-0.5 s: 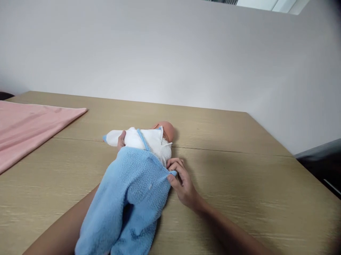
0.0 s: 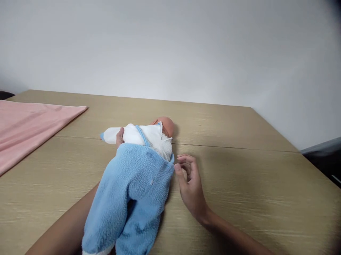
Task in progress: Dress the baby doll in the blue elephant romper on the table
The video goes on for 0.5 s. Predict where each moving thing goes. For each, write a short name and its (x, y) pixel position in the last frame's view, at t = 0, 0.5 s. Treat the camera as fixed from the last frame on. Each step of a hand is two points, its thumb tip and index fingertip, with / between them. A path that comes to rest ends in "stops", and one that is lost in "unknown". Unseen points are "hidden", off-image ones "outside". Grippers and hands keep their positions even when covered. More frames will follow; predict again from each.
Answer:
right hand: (177, 164)/(179, 160) (201, 153)/(182, 143)

